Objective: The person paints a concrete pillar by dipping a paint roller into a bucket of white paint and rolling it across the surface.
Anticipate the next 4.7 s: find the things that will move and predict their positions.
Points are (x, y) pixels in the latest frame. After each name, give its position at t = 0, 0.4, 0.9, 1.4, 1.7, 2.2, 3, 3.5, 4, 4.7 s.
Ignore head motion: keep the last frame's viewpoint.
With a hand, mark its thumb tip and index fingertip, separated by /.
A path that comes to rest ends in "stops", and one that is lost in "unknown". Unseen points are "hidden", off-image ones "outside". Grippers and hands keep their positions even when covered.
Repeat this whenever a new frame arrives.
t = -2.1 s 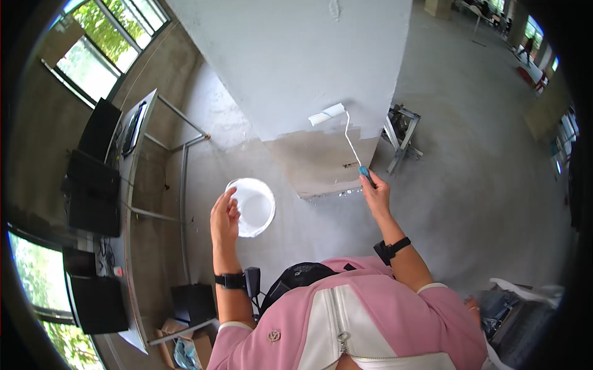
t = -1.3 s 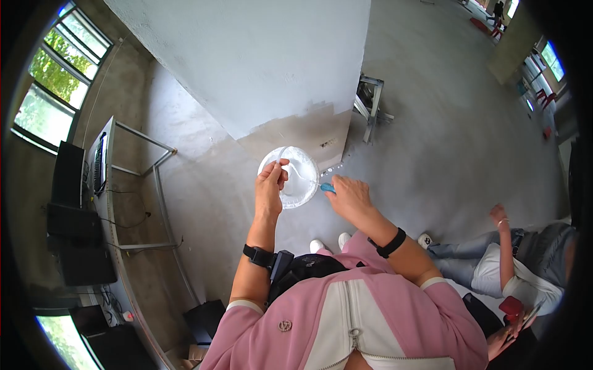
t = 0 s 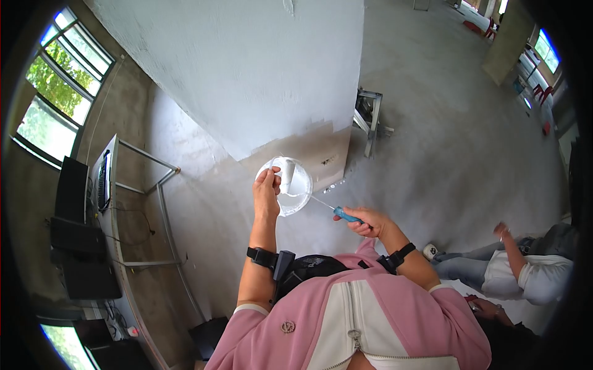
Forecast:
small paint roller with blue handle: (312, 197) (312, 175) (322, 140) (325, 148) (324, 132) (326, 142) (324, 144) (324, 149) (317, 130) (316, 145)
white paint bucket: (286, 187) (283, 180) (274, 172) (256, 184) (247, 190) (248, 191) (251, 191) (251, 193) (247, 193) (245, 197)
left hand: (271, 169)/(278, 170) (264, 161)/(271, 162) (253, 158)/(259, 157) (230, 171)/(236, 170) (222, 177)/(228, 176) (222, 180)/(227, 178) (225, 179)/(231, 177) (224, 179)/(230, 177) (221, 181)/(226, 179) (220, 184)/(226, 182)
right hand: (346, 207)/(338, 220) (344, 204)/(339, 207) (337, 178)/(341, 169) (337, 181)/(339, 177) (338, 171)/(340, 164) (337, 176)/(340, 170) (337, 177)/(340, 174) (336, 179)/(339, 176) (330, 169)/(334, 161) (328, 181)/(332, 177)

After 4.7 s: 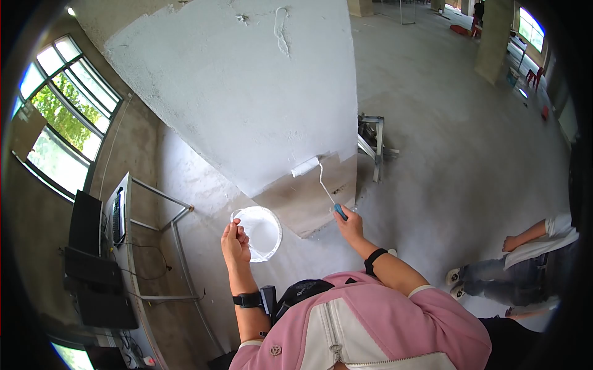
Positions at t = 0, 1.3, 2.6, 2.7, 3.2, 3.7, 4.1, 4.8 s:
small paint roller with blue handle: (321, 179) (314, 168) (335, 160) (335, 159) (341, 169) (343, 161) (348, 161) (350, 158)
white paint bucket: (257, 234) (262, 234) (261, 238) (259, 239) (264, 245) stops
left hand: (232, 223)/(237, 221) (235, 221)/(239, 220) (235, 227)/(241, 225) (234, 229)/(239, 227) (233, 240)/(239, 237) stops
right hand: (335, 213)/(339, 208) (331, 206)/(335, 198) (351, 193)/(354, 187) (351, 193)/(353, 186) (356, 193)/(358, 192) (358, 188)/(359, 186) (360, 188)/(362, 186) (363, 186)/(364, 181)

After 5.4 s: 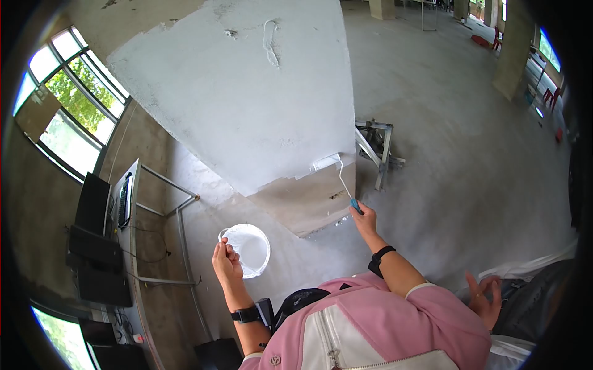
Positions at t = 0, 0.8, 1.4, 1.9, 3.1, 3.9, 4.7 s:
small paint roller with blue handle: (340, 177) (339, 181) (338, 183) (337, 181) (327, 182) (313, 183) (312, 186)
right hand: (351, 209)/(354, 203) (350, 210)/(353, 205) (349, 211)/(353, 205) (349, 211)/(352, 205) (338, 214)/(341, 210) (329, 213)/(332, 206) (323, 219)/(328, 212)

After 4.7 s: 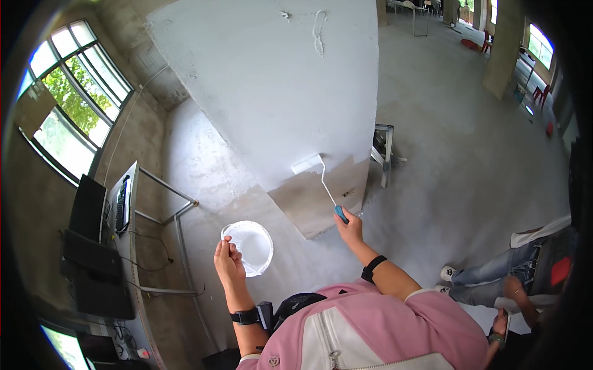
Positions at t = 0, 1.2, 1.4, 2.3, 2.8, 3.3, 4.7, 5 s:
small paint roller with blue handle: (322, 180) (326, 193) (323, 188) (318, 189) (315, 188) (309, 181) (298, 194) (301, 201)
white paint bucket: (248, 248) (253, 246) (253, 246) (254, 246) (257, 239) (255, 244) (242, 247) (243, 245)
left hand: (224, 240)/(229, 238) (228, 236)/(233, 234) (228, 235)/(232, 234) (230, 234)/(235, 233) (236, 226)/(240, 225) (234, 230)/(239, 229) (222, 235)/(226, 233) (221, 235)/(225, 233)
right hand: (335, 215)/(339, 208) (338, 220)/(341, 216) (337, 219)/(340, 214) (330, 221)/(333, 217) (329, 220)/(334, 213) (324, 217)/(328, 210) (311, 228)/(315, 221) (311, 232)/(315, 225)

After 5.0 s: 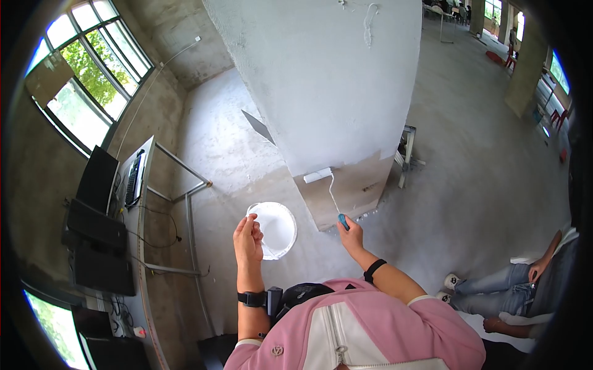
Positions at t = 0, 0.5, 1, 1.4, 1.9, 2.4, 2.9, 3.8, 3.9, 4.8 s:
small paint roller with blue handle: (331, 191) (329, 190) (325, 189) (321, 184) (317, 182) (314, 169) (318, 199) (320, 195) (319, 200) (317, 190)
white paint bucket: (272, 230) (269, 232) (262, 235) (256, 239) (252, 239) (248, 239) (245, 244) stops
left hand: (250, 217)/(254, 216) (246, 217)/(252, 216) (239, 221)/(243, 219) (236, 224)/(240, 223) (231, 225)/(236, 223) (228, 225)/(232, 224) (224, 231)/(229, 229) stops
right hand: (338, 223)/(342, 216) (339, 219)/(342, 214) (333, 222)/(336, 218) (328, 222)/(333, 216) (326, 221)/(330, 214) (321, 210)/(327, 201) (325, 229)/(330, 224) stops

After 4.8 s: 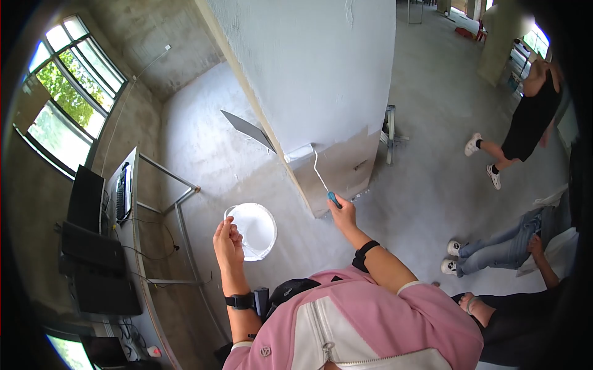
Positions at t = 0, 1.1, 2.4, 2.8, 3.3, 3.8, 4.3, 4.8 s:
small paint roller with blue handle: (315, 168) (320, 165) (317, 164) (300, 197) (303, 205) (303, 204) (310, 201) (310, 207)
white paint bucket: (251, 231) (268, 213) (273, 212) (280, 203) (290, 205) (289, 204) (284, 197) (285, 199)
left hand: (227, 220)/(231, 218) (241, 203)/(245, 201) (258, 195)/(264, 193) (267, 190)/(274, 187) (281, 191)/(288, 190) (276, 185)/(282, 184) (270, 181)/(278, 180) (271, 182)/(277, 183)
right hand: (330, 200)/(332, 195) (336, 197)/(338, 190) (337, 198)/(341, 189) (327, 216)/(331, 207) (318, 217)/(326, 212) (326, 221)/(327, 210) (334, 222)/(336, 216) (338, 220)/(333, 230)

